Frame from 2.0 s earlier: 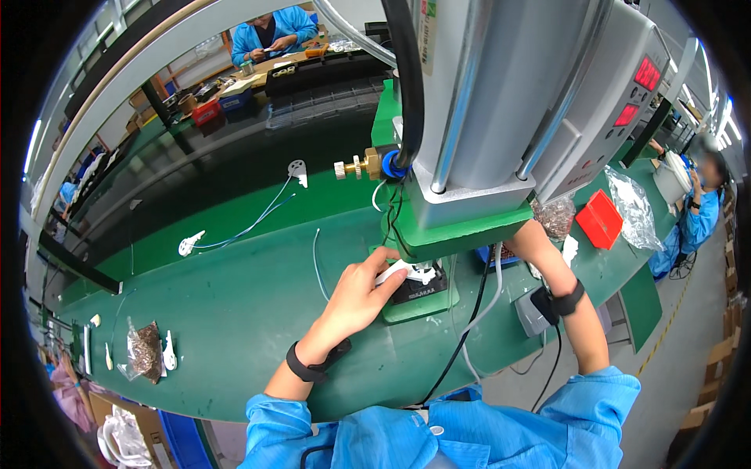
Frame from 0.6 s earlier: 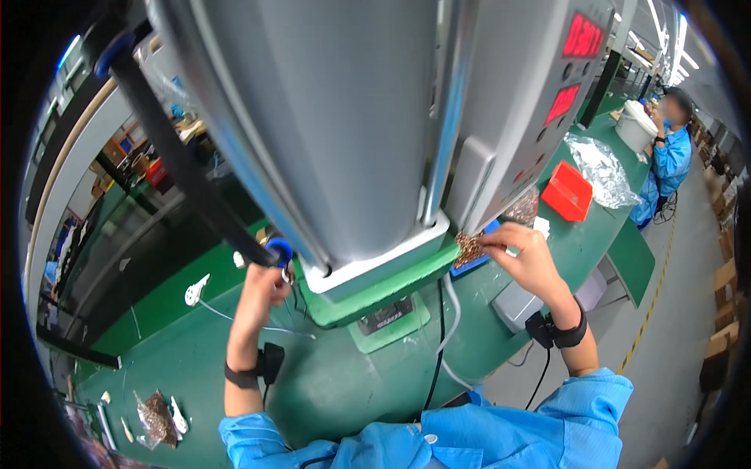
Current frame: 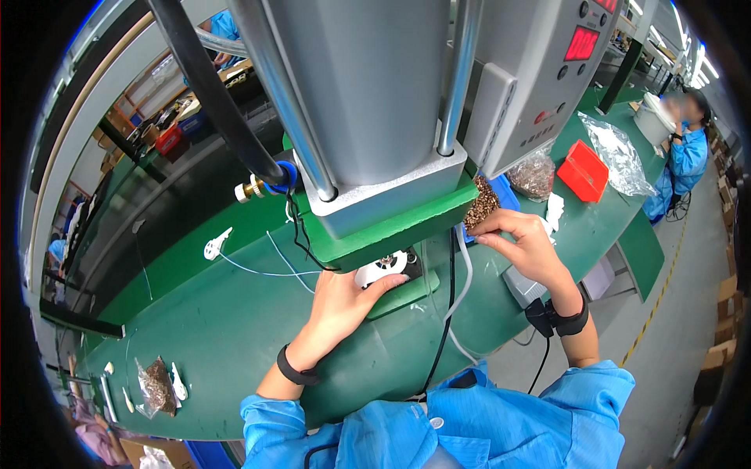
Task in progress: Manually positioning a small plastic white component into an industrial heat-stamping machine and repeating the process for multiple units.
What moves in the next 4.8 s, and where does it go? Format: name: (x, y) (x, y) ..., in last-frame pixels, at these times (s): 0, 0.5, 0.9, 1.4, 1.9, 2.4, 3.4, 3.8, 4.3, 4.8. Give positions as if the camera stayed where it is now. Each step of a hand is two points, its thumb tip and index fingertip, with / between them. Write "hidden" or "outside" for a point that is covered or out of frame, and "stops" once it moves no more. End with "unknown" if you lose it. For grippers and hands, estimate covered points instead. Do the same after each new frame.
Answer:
white plastic component with wire: (381, 270) (386, 263) (377, 268) (372, 269) (371, 268) (370, 275) (257, 198) (245, 156) (245, 156) hidden
white plastic component with wire: (216, 245) (216, 245) (216, 245) (216, 245) (216, 245) (216, 245) hidden hidden (255, 197) (386, 266)
left hand: (398, 279)/(379, 246) (402, 276)/(384, 249) (402, 274)/(388, 247) (403, 272)/(386, 249) (393, 273)/(372, 246) (380, 282)/(362, 265) (264, 213)/(263, 200) (341, 193)/(333, 181) (276, 203)/(272, 199) (369, 268)/(362, 267)
right hand: (480, 240)/(477, 234) (453, 246)/(452, 237) (394, 251)/(386, 240) (398, 253)/(391, 243) (458, 239)/(447, 212) (518, 241)/(522, 227) (520, 227)/(518, 222) (531, 254)/(531, 247) (511, 255)/(511, 247) (493, 263)/(491, 255)

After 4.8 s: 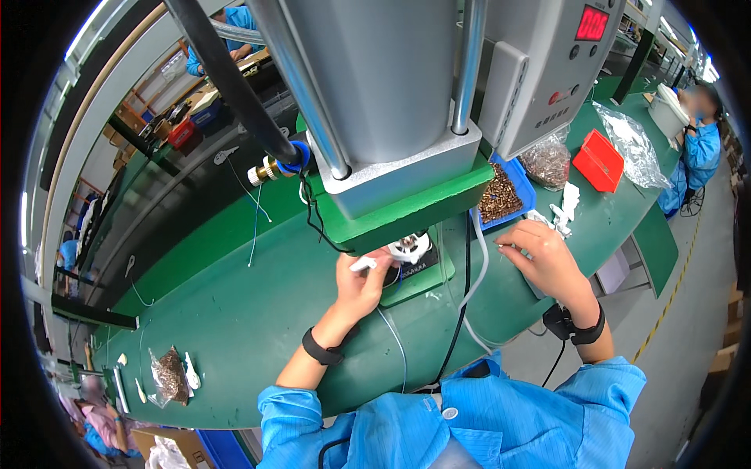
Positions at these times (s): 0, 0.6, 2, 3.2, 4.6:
white plastic component with wire: (401, 251) (395, 252) (402, 254) (389, 256) (193, 211)
left hand: (384, 256)/(377, 254) (379, 262)/(370, 265) (383, 265)/(385, 262) (365, 253)/(363, 244) (395, 129)/(399, 106)
right hand: (509, 253)/(507, 244) (516, 247)/(515, 238) (412, 239)/(417, 230) (544, 231)/(546, 215) (531, 223)/(519, 204)

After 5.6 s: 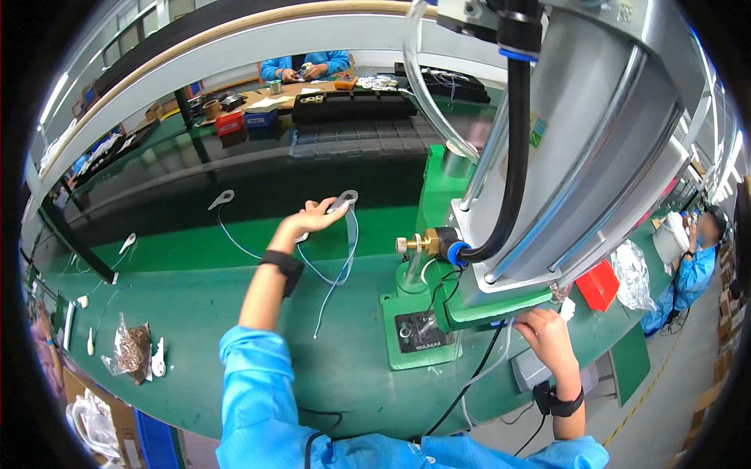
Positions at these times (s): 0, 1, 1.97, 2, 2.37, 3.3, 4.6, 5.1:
white plastic component with wire: (344, 200) (282, 246) (208, 297) (216, 285) (307, 228) (325, 317) (437, 323) (417, 322)
white plastic component with wire: (223, 199) (245, 197) (301, 251) (305, 250) (331, 245) (282, 336) stops
left hand: (340, 219)/(333, 201) (289, 232)/(276, 224) (211, 307)/(209, 289) (219, 296)/(216, 280) (320, 252)/(320, 239) (333, 326)/(320, 303) (443, 348)/(430, 308) (420, 331)/(417, 312)
right hand: (518, 329)/(524, 325) (529, 334)/(530, 327) (532, 337)/(533, 328) (532, 339)/(533, 330) (548, 359)/(549, 351) (523, 340)/(526, 333) (482, 324)/(483, 315) (444, 321)/(441, 307)

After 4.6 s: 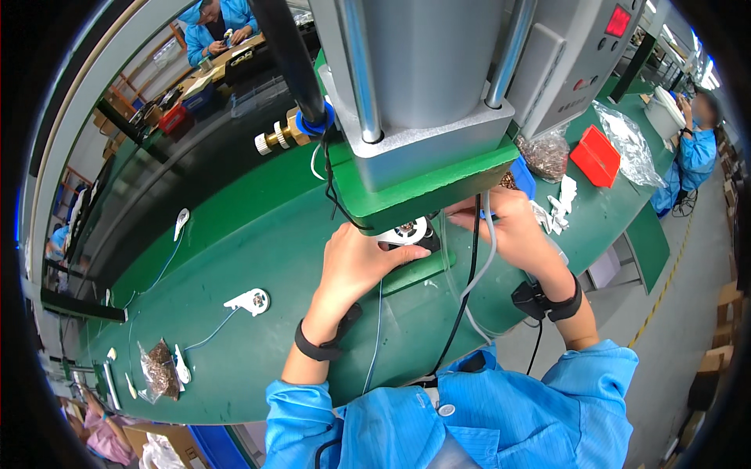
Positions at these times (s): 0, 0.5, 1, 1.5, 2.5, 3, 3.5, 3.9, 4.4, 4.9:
white plastic component with wire: (402, 232) (378, 238) (379, 237) (389, 238) (281, 143) (298, 141) hidden hidden hidden hidden
white plastic component with wire: (249, 303) (249, 303) (249, 303) (249, 303) (249, 303) (251, 304) (397, 239) (417, 227) (411, 230) (401, 237)
left hand: (424, 260)/(398, 217) (390, 247)/(383, 226) (384, 249)/(379, 227) (376, 245)/(375, 227) (267, 164)/(275, 162) (269, 314)/(252, 291) (396, 255)/(370, 215) (415, 249)/(394, 208) (417, 252)/(395, 213) (419, 254)/(394, 220)
right hand: (459, 220)/(457, 208) (416, 228)/(407, 213) (568, 209)/(586, 170) (529, 229)/(531, 203) (480, 185)/(485, 180) (495, 195)/(490, 184) (504, 210)/(504, 201) (486, 220)/(485, 211) (418, 218)/(409, 203) (416, 225)/(414, 213)

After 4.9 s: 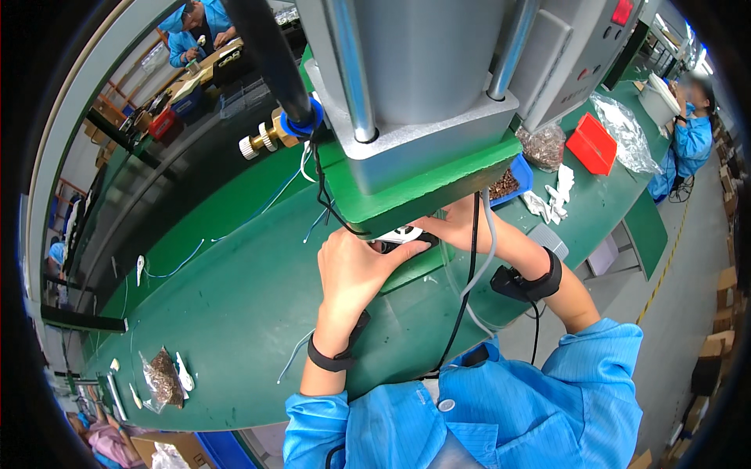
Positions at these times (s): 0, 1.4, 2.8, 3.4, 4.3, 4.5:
white plastic component with wire: (398, 236) (379, 240) hidden hidden hidden hidden
white plastic component with wire: hidden hidden (281, 258) (247, 263) (393, 237) (396, 235)
left hand: (417, 250)/(390, 216) (366, 228)/(369, 236) (279, 304)/(271, 299) (272, 263)/(252, 262) (390, 254)/(377, 217) (398, 250)/(386, 213)
right hand: (412, 220)/(410, 208) (473, 179)/(474, 172) (540, 224)/(536, 214) (537, 236)/(532, 226) (502, 218)/(499, 209) (484, 217)/(479, 208)

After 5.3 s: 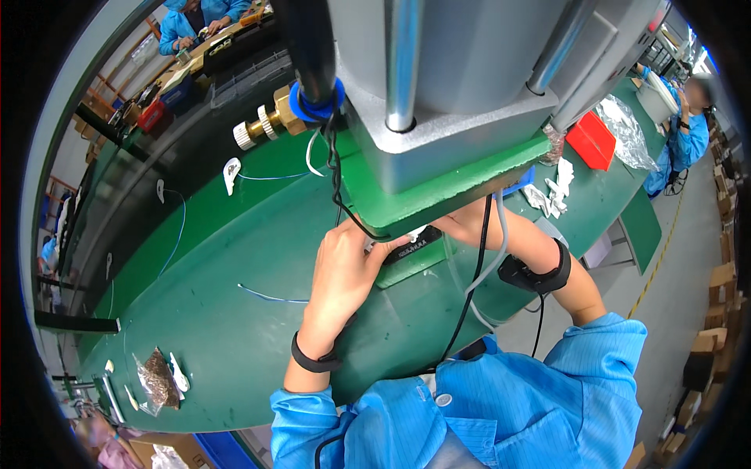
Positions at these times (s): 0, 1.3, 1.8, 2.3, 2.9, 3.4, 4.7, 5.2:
white plastic component with wire: (393, 238) (399, 227) (236, 177) (236, 177) (236, 177) hidden hidden hidden
white plastic component with wire: (231, 174) (231, 174) (231, 174) (215, 166) (395, 240) (412, 224) hidden hidden
left hand: (402, 238)/(387, 219) (398, 234)/(380, 209) (281, 142)/(252, 143) (233, 174)/(211, 153) (406, 257)/(368, 209) (412, 240)/(387, 199) (423, 236)/(389, 221) (422, 235)/(385, 220)
right hand: (431, 221)/(415, 212) (484, 171)/(475, 168) (486, 173)/(481, 158) (494, 161)/(492, 145) (544, 174)/(547, 168) (522, 185)/(521, 178) (422, 216)/(410, 202) (419, 221)/(408, 210)

